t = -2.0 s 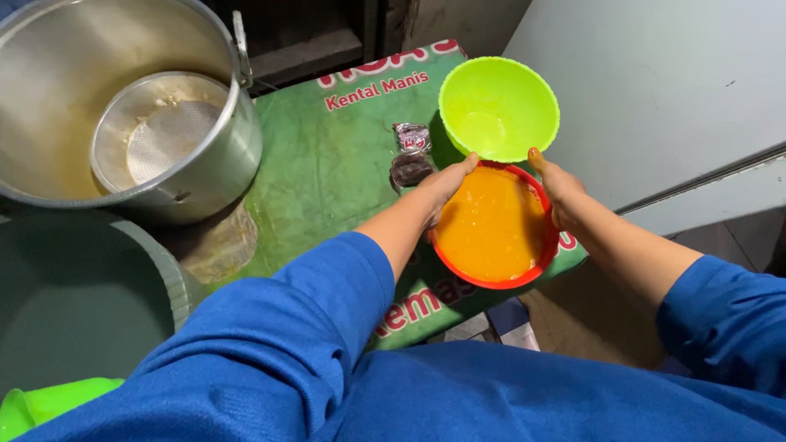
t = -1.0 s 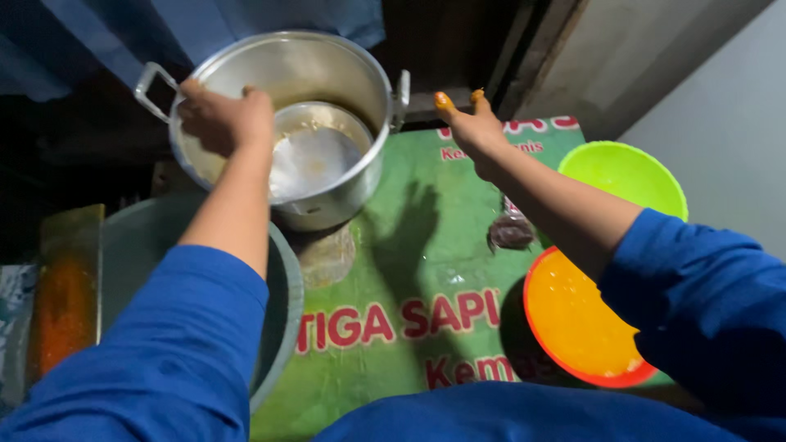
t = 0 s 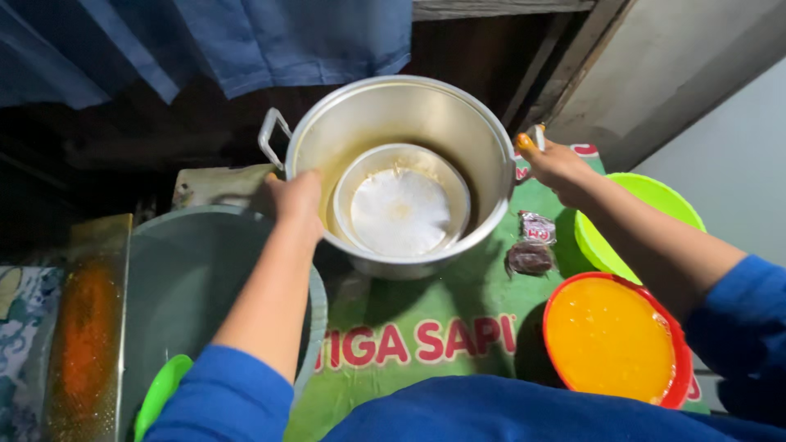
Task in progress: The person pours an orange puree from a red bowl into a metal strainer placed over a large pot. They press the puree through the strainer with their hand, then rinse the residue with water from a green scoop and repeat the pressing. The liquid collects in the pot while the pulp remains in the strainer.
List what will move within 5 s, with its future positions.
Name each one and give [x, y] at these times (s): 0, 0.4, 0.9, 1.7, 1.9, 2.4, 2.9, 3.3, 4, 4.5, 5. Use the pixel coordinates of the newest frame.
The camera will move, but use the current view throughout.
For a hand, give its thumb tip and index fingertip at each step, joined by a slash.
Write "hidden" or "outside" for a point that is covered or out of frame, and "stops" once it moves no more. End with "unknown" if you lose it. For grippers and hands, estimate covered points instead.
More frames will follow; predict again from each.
large metal pot: [400, 174] [431, 229] [446, 270] [452, 267] [452, 269] [446, 272] stops
round metal strainer: [400, 203] [400, 203] [400, 203] [436, 273] [438, 264] [425, 227] [545, 185] [575, 184] [480, 188] [428, 231] [435, 248]
left hand: [316, 177]/[276, 174] [356, 244]/[315, 231] [384, 314]/[329, 283] [403, 280]/[387, 284] [402, 283]/[398, 282] [378, 275]/[371, 259] [471, 258]/[467, 236] [498, 256]/[492, 237] [434, 262]/[430, 248] [403, 290]/[402, 280] [412, 304]/[406, 290]
right hand: [520, 138]/[521, 149] [553, 188]/[551, 187] [569, 217]/[566, 223] [535, 232]/[542, 207] [541, 235]/[546, 211] [632, 214]/[631, 194] [566, 358]/[559, 307] [575, 359]/[576, 316] [579, 357]/[577, 346] [571, 319]/[561, 300] [566, 354]/[566, 321]

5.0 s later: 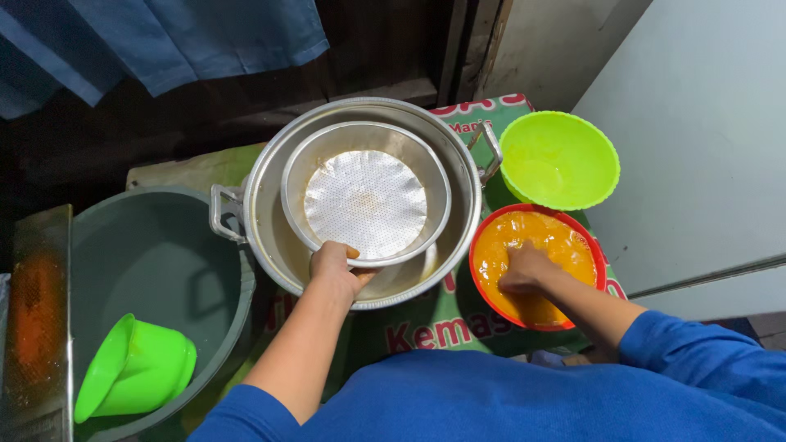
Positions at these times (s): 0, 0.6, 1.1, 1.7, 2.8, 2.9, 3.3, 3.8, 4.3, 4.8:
red plastic bowl: [538, 268] [538, 268] [538, 268] [532, 272] [535, 288] [540, 292] [571, 295] [575, 235] [468, 178] [426, 182]
right hand: [509, 281]/[510, 253] [523, 263]/[521, 256] [526, 252]/[525, 239] [573, 290]/[587, 326] [565, 331]/[560, 339] [570, 336]/[564, 344] [613, 346]/[602, 351] [636, 284]/[617, 299] [526, 223]/[522, 239] [477, 221]/[476, 232]

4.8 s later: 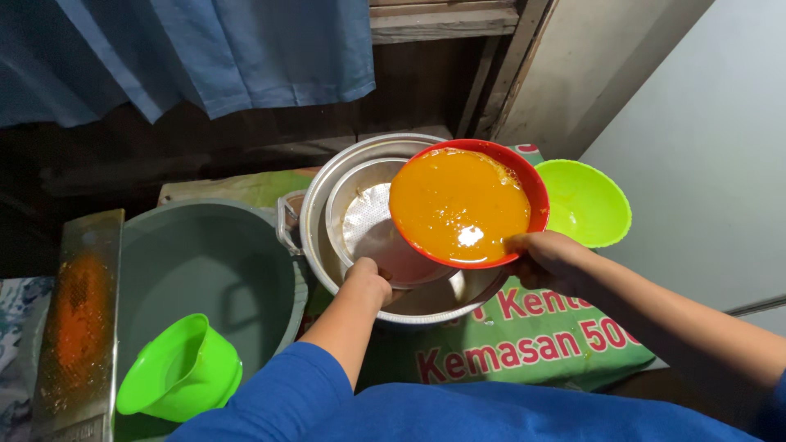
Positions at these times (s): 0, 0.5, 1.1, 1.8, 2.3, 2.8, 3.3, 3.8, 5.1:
red plastic bowl: [468, 204] [464, 206] [463, 204] [463, 199] [455, 194] [446, 190] [431, 169] [428, 172] [424, 172]
left hand: [375, 263]/[384, 257] [370, 254]/[395, 242] [381, 235]/[399, 226] [372, 264]/[386, 265] [385, 222]/[416, 213] [382, 229]/[410, 221] [378, 238]/[404, 232] [380, 229]/[405, 224] [383, 225]/[406, 221]
right hand: [506, 244]/[505, 254] [503, 244]/[501, 253] [503, 233]/[505, 243] [502, 222]/[509, 235] [501, 211]/[508, 230] [498, 202]/[511, 214] [488, 182]/[500, 185] [485, 185]/[497, 187] [481, 187]/[494, 188]

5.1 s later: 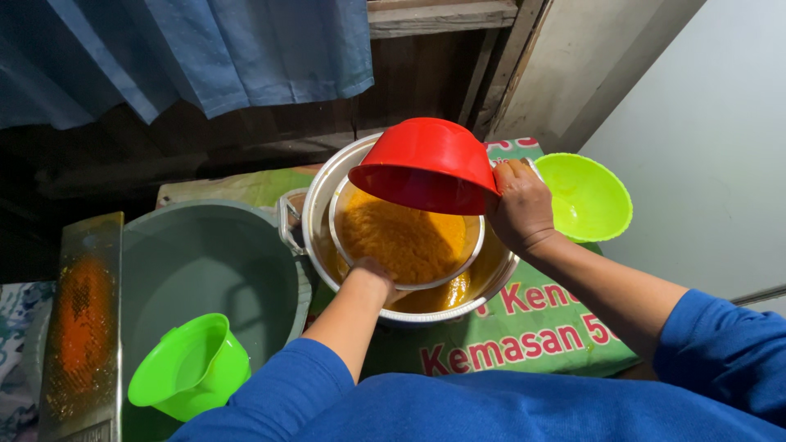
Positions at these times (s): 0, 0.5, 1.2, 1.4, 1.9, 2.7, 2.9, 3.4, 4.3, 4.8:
red plastic bowl: [425, 166] [423, 166] [418, 167] [419, 165] [440, 148] [514, 122] [550, 132] [600, 169] [571, 286] [555, 283]
round metal strainer: [407, 222] [406, 222] [406, 219] [406, 218] [407, 213] [415, 206] stops
left hand: [384, 220]/[407, 215] [384, 220]/[407, 217] [387, 220]/[410, 218] [380, 239]/[401, 238] [373, 253]/[389, 250] [375, 249]/[385, 245] [390, 259]/[399, 254] [389, 259]/[395, 250] [396, 264]/[399, 249] [392, 264]/[392, 248]
right hand: [483, 180]/[496, 180] [481, 180]/[495, 180] [477, 180]/[491, 181] [478, 179]/[491, 180] [488, 174]/[489, 199] [558, 166]/[547, 188] [592, 178]/[581, 200] [630, 215]/[623, 236] [587, 318]/[579, 334] [571, 307]/[566, 337]

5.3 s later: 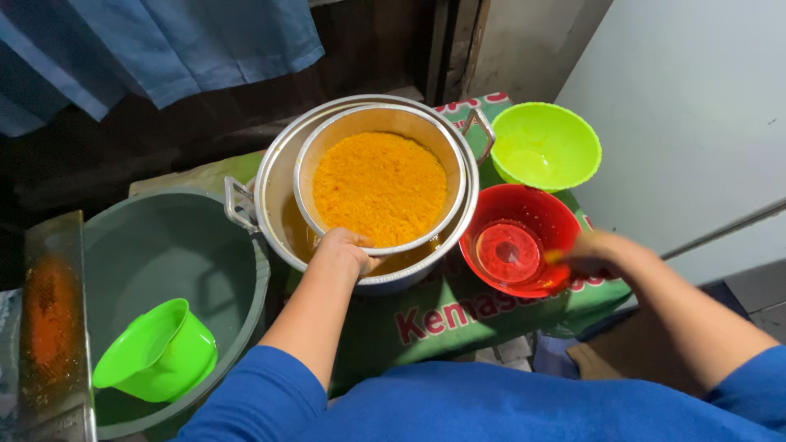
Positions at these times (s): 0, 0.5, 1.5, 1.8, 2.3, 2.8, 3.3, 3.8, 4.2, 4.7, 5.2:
round metal strainer: [381, 179] [389, 178] [395, 177] [395, 178] [402, 173] [405, 176] [408, 179] [409, 178] [417, 178] [413, 177] [410, 177]
clump of orange pulp: hidden hidden [351, 174] [336, 153] [354, 170] [420, 167] [525, 232] [478, 286] stops
left hand: [361, 239]/[364, 224] [367, 234]/[372, 221] [370, 232]/[379, 228] [371, 233]/[381, 223] [374, 232]/[382, 226] [376, 230]/[384, 217] [377, 233]/[384, 220] [381, 234]/[386, 218] [379, 233]/[375, 221] [378, 233]/[380, 221] [376, 233]/[366, 216]
right hand: [537, 245]/[569, 272] [380, 193]/[396, 134] [387, 182]/[378, 164] [392, 161]/[376, 144] [400, 169]/[388, 155] [444, 153]/[440, 158] [528, 234]/[516, 219] [470, 141]/[463, 136] [379, 165]/[397, 121] [377, 221]/[359, 190] [397, 150]/[404, 135]

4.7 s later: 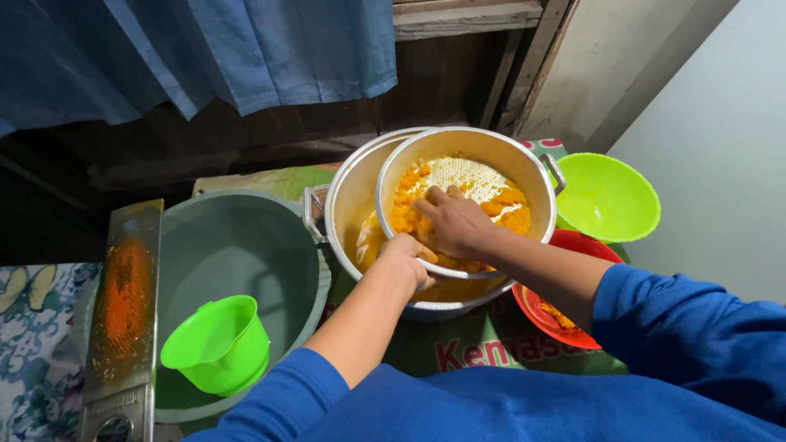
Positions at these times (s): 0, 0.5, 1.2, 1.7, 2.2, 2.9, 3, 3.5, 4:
clump of orange pulp: hidden [468, 181] [473, 166] [496, 179] [588, 262] [568, 312] stops
right hand: [430, 239]/[416, 207] [460, 175]/[465, 162] [466, 165]/[468, 172] [484, 167]/[475, 173] [567, 264]/[567, 267] [493, 257]/[483, 220] [477, 258]/[475, 228] [444, 181]/[456, 171] [438, 210]/[439, 199]

